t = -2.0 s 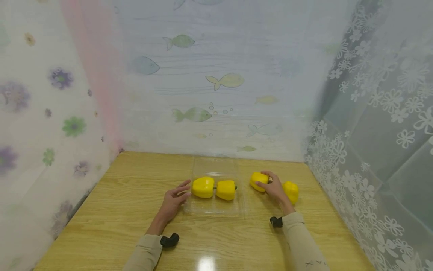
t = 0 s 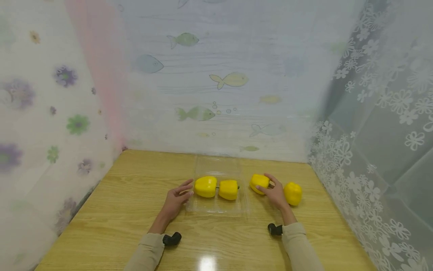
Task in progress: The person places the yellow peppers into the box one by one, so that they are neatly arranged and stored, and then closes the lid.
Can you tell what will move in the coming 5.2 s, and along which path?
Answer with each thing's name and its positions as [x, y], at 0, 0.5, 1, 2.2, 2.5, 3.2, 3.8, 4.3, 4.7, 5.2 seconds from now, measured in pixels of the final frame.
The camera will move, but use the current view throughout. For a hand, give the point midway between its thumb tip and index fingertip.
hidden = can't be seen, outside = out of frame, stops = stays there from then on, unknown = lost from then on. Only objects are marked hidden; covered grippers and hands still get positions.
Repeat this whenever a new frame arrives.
yellow bell pepper: [259, 184] [259, 185] [258, 186] [255, 181] [252, 182] [248, 184] [244, 185] [240, 186] [236, 189] [233, 193]
right hand: [259, 180] [259, 181] [258, 181] [255, 178] [252, 179] [247, 181] [243, 184] [239, 185] [235, 187] [231, 189]

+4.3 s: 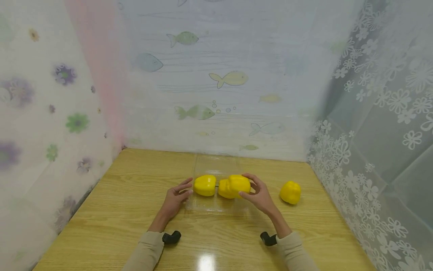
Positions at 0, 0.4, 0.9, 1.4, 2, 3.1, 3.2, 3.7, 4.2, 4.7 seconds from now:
yellow bell pepper: [239, 185] [236, 188] [232, 191] [227, 192] [223, 195] [210, 196] [209, 196] stops
right hand: [238, 184] [235, 186] [230, 188] [227, 189] [222, 192] [209, 193] stops

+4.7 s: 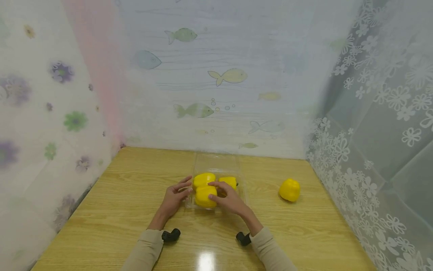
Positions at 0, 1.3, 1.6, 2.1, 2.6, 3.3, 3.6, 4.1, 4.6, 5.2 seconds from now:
right hand: [206, 190] [206, 194] [205, 195] [205, 194] [206, 195] [207, 193] [210, 190] [227, 184] [246, 179] [271, 177]

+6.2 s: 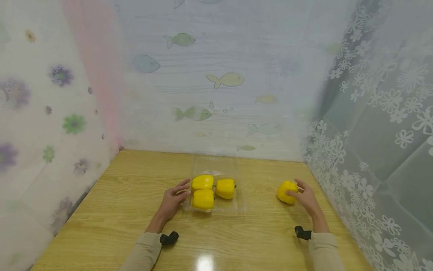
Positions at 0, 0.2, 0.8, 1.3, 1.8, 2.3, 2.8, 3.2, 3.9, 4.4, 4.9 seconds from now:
yellow bell pepper: [288, 192] [287, 192] [280, 190] [270, 191] [267, 190] [265, 190] [264, 191] [262, 189] [258, 186] [251, 188] [243, 193]
right hand: [289, 185] [287, 189] [279, 186] [270, 186] [266, 187] [266, 185] [264, 185] [263, 184] [259, 183] [252, 186] [243, 189]

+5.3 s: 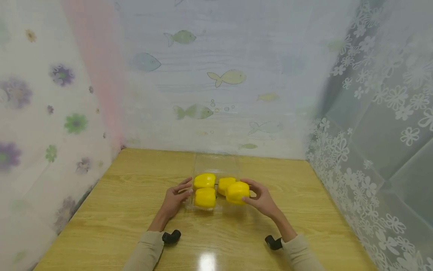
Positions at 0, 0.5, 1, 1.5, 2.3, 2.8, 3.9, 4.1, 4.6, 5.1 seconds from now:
yellow bell pepper: [237, 193] [230, 195] [229, 196] stops
right hand: [238, 189] [232, 191] [229, 190] [228, 190] [228, 191] [228, 193] [227, 195] [227, 195] [229, 192] [237, 184]

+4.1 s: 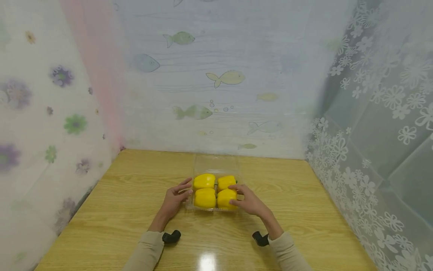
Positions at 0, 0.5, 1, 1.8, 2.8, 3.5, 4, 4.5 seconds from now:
clear plastic box's hinged lid: [216, 164] [216, 164] [216, 164] [216, 164] [216, 164] [217, 162] [218, 151] [218, 149]
right hand: [227, 195] [229, 192] [236, 184] [245, 175] [240, 170] [240, 166] [241, 160] [240, 162]

